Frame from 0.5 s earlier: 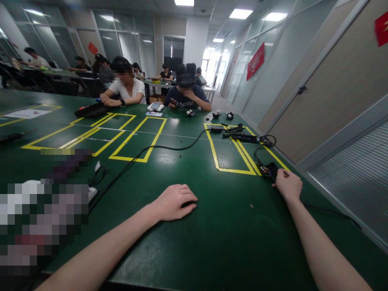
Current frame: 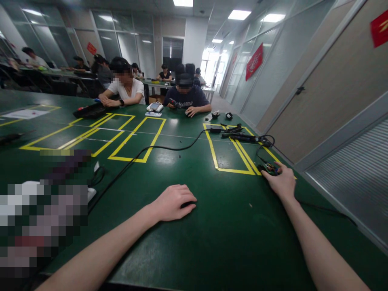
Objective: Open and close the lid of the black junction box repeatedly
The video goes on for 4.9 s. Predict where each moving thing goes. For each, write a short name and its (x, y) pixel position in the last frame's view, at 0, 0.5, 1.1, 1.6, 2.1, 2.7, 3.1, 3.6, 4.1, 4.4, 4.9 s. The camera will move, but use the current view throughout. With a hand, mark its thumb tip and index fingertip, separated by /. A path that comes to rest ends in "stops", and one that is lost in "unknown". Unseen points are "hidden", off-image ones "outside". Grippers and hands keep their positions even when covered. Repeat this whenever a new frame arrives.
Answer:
black junction box with circuit board and power cord: (264, 172) (258, 173) (201, 208) (201, 213) (197, 206) (194, 200) (195, 197) (195, 194) (196, 206) (195, 198) (196, 198)
left hand: (196, 206)/(197, 206) (195, 206)/(196, 206) (198, 216)/(197, 205) (193, 228)/(193, 207) (198, 220)/(196, 197) (191, 202)/(192, 196) (187, 194)/(191, 190) (186, 190)/(184, 192) (181, 203)/(181, 204) (181, 198)/(182, 197) (182, 198)/(183, 199)

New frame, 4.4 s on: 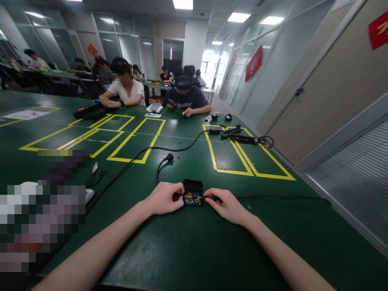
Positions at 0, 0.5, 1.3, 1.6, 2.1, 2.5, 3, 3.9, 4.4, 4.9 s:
black plastic junction box lid: (193, 185) (193, 185) (193, 185) (193, 187) (194, 189) (194, 190) (194, 197) stops
left hand: (179, 199)/(181, 199) (180, 199)/(182, 201) (182, 188)/(184, 186) (183, 190)/(186, 184) (182, 190)/(185, 185) (181, 189)/(185, 187) (184, 184)/(185, 192) (187, 208)/(191, 198) (191, 209)/(189, 203) (192, 206)/(192, 197)
right hand: (206, 198)/(203, 200) (206, 198)/(207, 204) (205, 190)/(201, 184) (203, 191)/(199, 185) (202, 191)/(199, 183) (203, 193)/(199, 185) (201, 196)/(199, 197) (198, 208)/(193, 199) (196, 209)/(193, 199) (195, 205)/(192, 196)

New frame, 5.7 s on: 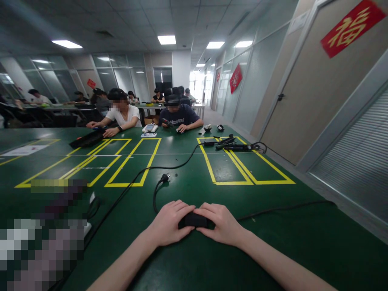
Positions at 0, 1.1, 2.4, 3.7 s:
black junction box with circuit board and power cord: (196, 222) (196, 220) (193, 217) (268, 172)
black plastic junction box lid: (196, 219) (196, 216) (192, 214) (268, 170)
left hand: (191, 227)/(195, 211) (193, 226)/(197, 215) (196, 217)/(193, 221) (192, 226)/(197, 217)
right hand: (197, 226)/(193, 214) (199, 223)/(194, 212) (203, 224)/(195, 219) (261, 173)/(265, 169)

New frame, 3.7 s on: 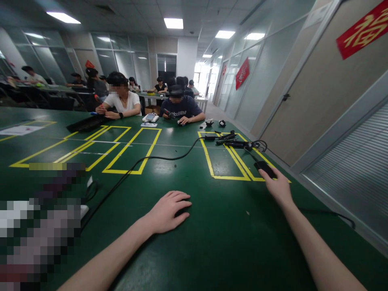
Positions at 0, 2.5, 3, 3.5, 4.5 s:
black junction box with circuit board and power cord: (265, 170) (269, 176) hidden hidden (189, 208)
right hand: (258, 170)/(262, 166) (264, 174)/(267, 172) unknown

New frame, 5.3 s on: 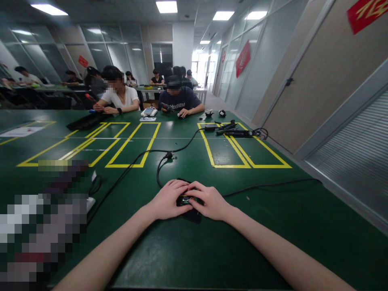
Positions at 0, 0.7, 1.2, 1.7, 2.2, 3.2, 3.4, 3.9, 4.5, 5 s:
black junction box with circuit board and power cord: (189, 200) (191, 197) (189, 195) (190, 195) (189, 202) (189, 200) (189, 200) (189, 202) (192, 207) (193, 207)
black plastic junction box lid: (184, 182) (184, 182) (184, 182) (184, 182) (184, 182) (188, 185) (187, 188) (188, 193) (192, 202) (192, 203)
left hand: (190, 208)/(194, 191) (182, 194)/(186, 193) (181, 192)/(183, 190) (179, 193)/(177, 195) (184, 210)/(180, 200) (181, 191)/(186, 183) (180, 191)/(185, 186) (181, 195)/(189, 194) (192, 211)/(196, 204) (187, 211)/(191, 206)
right hand: (190, 201)/(185, 198) (195, 202)/(186, 192) (196, 193)/(195, 191) (203, 194)/(203, 196) (203, 202)/(208, 205) (197, 192)/(189, 189) (197, 192)/(189, 189) (197, 203)/(195, 205) (193, 209)/(196, 208) (196, 211)/(192, 205)

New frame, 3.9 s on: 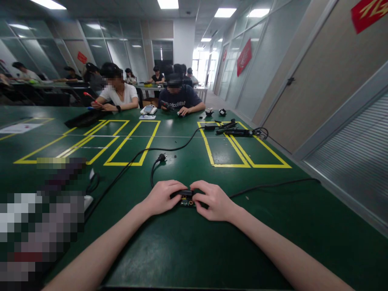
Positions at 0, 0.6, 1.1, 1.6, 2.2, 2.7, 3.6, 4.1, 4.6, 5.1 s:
black junction box with circuit board and power cord: (188, 201) (191, 206) (192, 206) (192, 204) (192, 199) (190, 195) (194, 199) (199, 198) (261, 144) (260, 164)
black plastic junction box lid: (187, 192) (190, 201) (191, 202) (191, 199) (189, 195) (187, 193) (190, 196) (195, 196) (260, 143) (259, 162)
left hand: (180, 194)/(188, 193) (190, 210)/(195, 203) (186, 210)/(190, 205) (186, 208)/(193, 199) (185, 201)/(191, 192) (189, 199)/(190, 191) (189, 200)/(194, 191) (192, 202)/(199, 194) (192, 201)/(198, 196) (192, 202)/(196, 198)
right hand: (195, 202)/(194, 204) (192, 208)/(195, 207) (195, 209)/(191, 204) (194, 210)/(193, 199) (193, 202)/(191, 195) (193, 198)/(189, 191) (194, 202)/(189, 193) (193, 206)/(200, 199) (265, 143)/(273, 153) (252, 164)/(260, 165)

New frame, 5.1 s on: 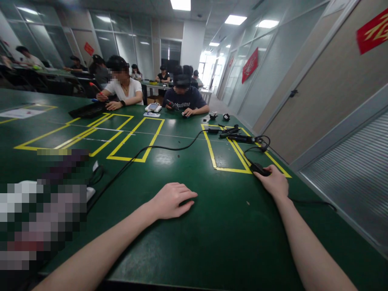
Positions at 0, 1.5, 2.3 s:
black junction box with circuit board and power cord: (261, 171) hidden (195, 208)
left hand: (193, 202)/(197, 199) (194, 203)/(197, 200) (193, 222)/(198, 193)

